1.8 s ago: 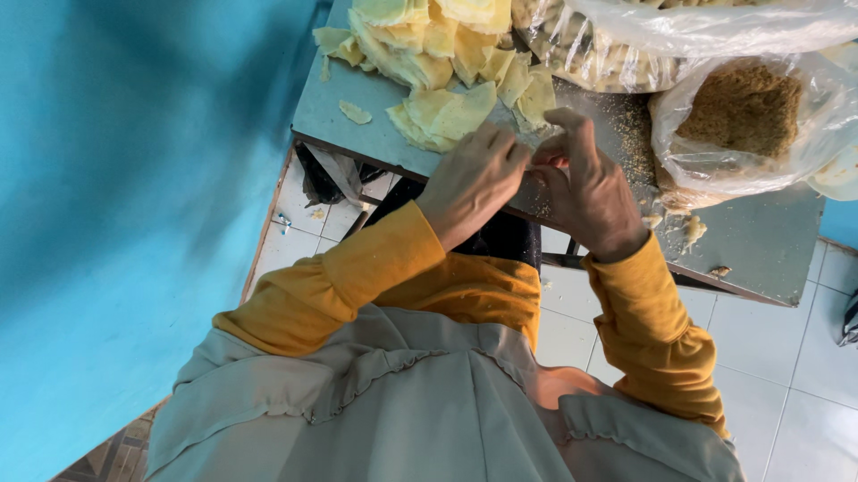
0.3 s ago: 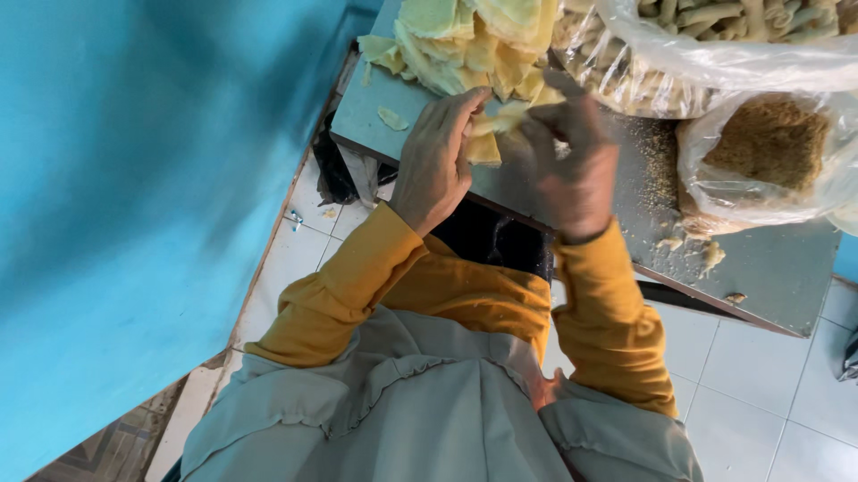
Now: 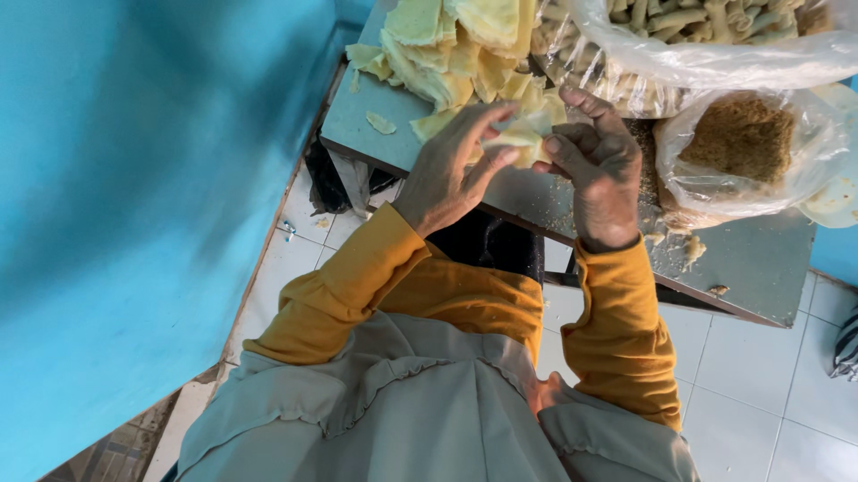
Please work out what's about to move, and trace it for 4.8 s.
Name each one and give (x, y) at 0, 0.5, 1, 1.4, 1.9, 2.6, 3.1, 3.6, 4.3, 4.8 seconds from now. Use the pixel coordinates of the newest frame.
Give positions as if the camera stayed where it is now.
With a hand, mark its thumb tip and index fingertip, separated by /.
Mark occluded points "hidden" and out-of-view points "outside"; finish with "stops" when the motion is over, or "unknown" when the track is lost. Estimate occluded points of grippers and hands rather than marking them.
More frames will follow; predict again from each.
triangular pale yellow pastry wrapper: (520, 139) (549, 152) (529, 182) (533, 195) stops
left hand: (509, 149)/(514, 110) (439, 131)/(463, 88) (524, 207)/(512, 167) (505, 237)/(507, 205) (489, 227)/(499, 198) (499, 227)/(504, 207) (503, 202)/(499, 186) (506, 190)/(501, 174) (508, 200)/(502, 180) (504, 203)/(496, 189)
right hand: (552, 141)/(566, 97) (589, 139)/(590, 99) (564, 173)/(556, 141) (720, 295)/(693, 257) (688, 300)/(670, 253) (544, 219)/(534, 172) (653, 185)/(626, 180) (680, 164)/(706, 123) (692, 171)/(726, 114) (712, 147)/(742, 122)

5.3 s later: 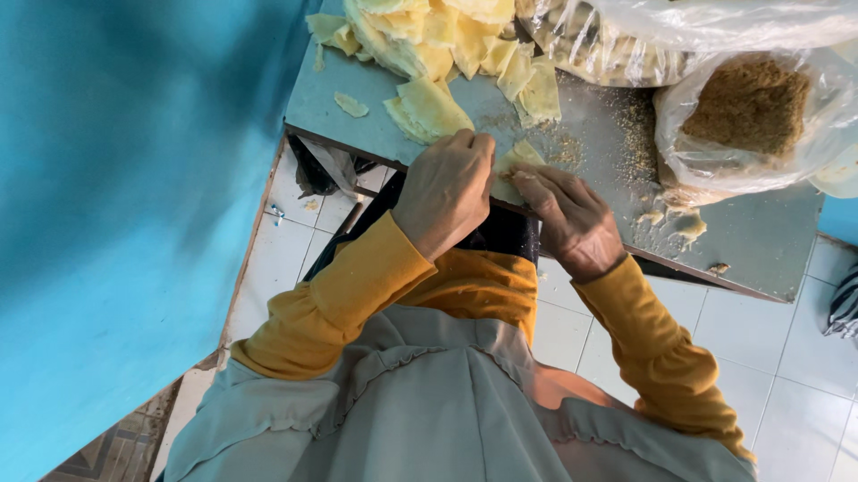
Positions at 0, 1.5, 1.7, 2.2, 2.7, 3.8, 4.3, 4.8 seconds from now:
small stack of yellow pastry wrappers: (428, 110) (428, 110) (428, 110) (428, 110) (428, 110) (446, 117) (429, 109) (422, 110)
triangular pale yellow pastry wrapper: (515, 170) (531, 157) (526, 155) (523, 160) (527, 159) (515, 143) hidden hidden
squarish pale yellow pastry wrapper: hidden hidden hidden hidden hidden hidden (459, 125) (518, 169)
left hand: (486, 171)/(481, 162) (509, 177)/(517, 164) (509, 178)/(514, 165) (507, 157)/(514, 144) (499, 164)/(505, 150) (438, 126)/(441, 77) (426, 130)/(425, 75) (492, 188)/(492, 146)
right hand: (529, 209)/(527, 178) (536, 179)/(548, 130) (538, 163)/(544, 108) (540, 166)/(549, 99) (546, 163)/(550, 115) (525, 137)/(532, 97) (473, 131)/(470, 78) (546, 171)/(548, 134)

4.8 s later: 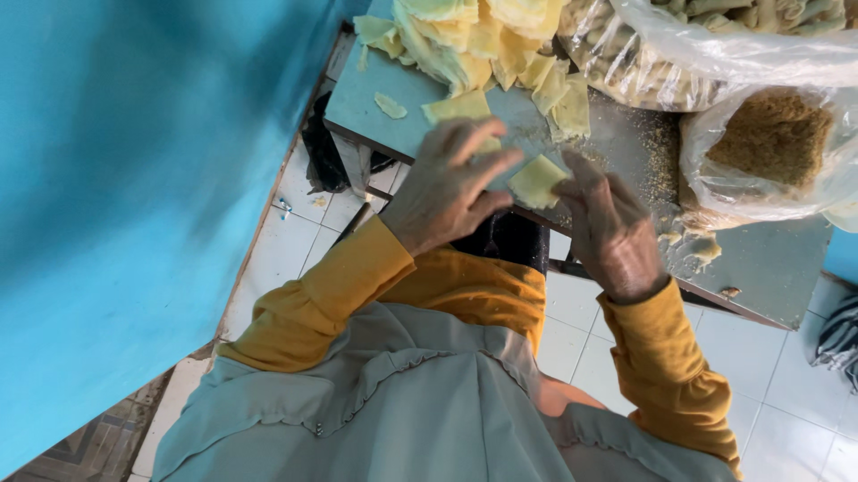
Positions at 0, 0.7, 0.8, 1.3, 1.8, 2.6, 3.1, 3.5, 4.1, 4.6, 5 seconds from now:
squarish pale yellow pastry wrapper: (538, 181) (553, 180) (547, 178) (555, 164) (542, 171) (564, 190) (556, 189) stops
thin yellow pastry wrapper piece: hidden hidden hidden hidden hidden (544, 192) (492, 103) (488, 97) stops
left hand: (511, 198)/(515, 156) (549, 158)/(548, 151) (525, 158)/(524, 153) (553, 169)/(547, 170) (542, 183)/(543, 182) (531, 180)/(527, 188) (493, 100)/(489, 88) (521, 220)/(525, 193) (522, 217)/(527, 201) (524, 213)/(526, 189) (517, 195)/(511, 175)
right hand: (566, 185)/(573, 149) (594, 170)/(594, 121) (577, 194)/(578, 146) (569, 182)/(607, 134) (559, 203)/(600, 150) (575, 194)/(617, 151) (621, 148)/(668, 105) (596, 186)/(594, 153) (579, 184)/(575, 158) (673, 190)/(661, 185) (721, 138)/(735, 120)

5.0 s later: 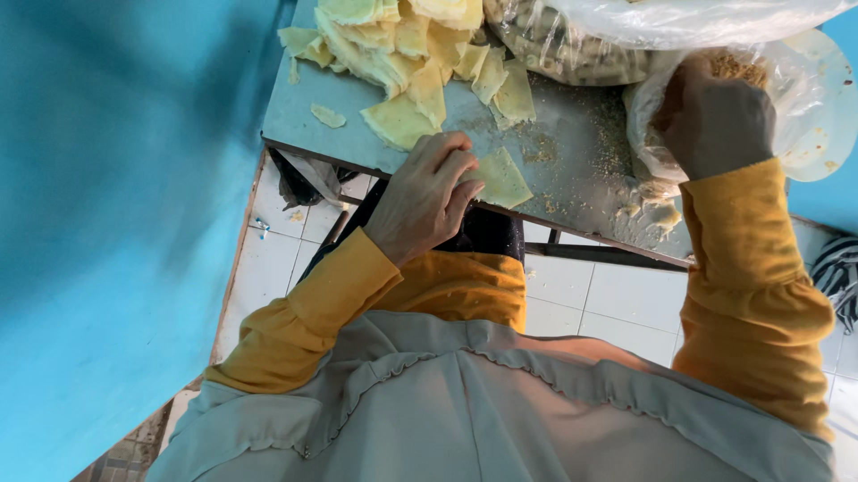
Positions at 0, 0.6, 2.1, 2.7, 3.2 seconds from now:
left hand: (478, 187)/(469, 168) (484, 186)/(472, 164) (484, 189)/(497, 175) (493, 184)/(496, 177) (488, 198)/(490, 178)
right hand: (676, 103)/(688, 84) (719, 97)/(757, 83) (548, 182)/(543, 138) (506, 200)/(523, 140) (512, 178)/(517, 130)

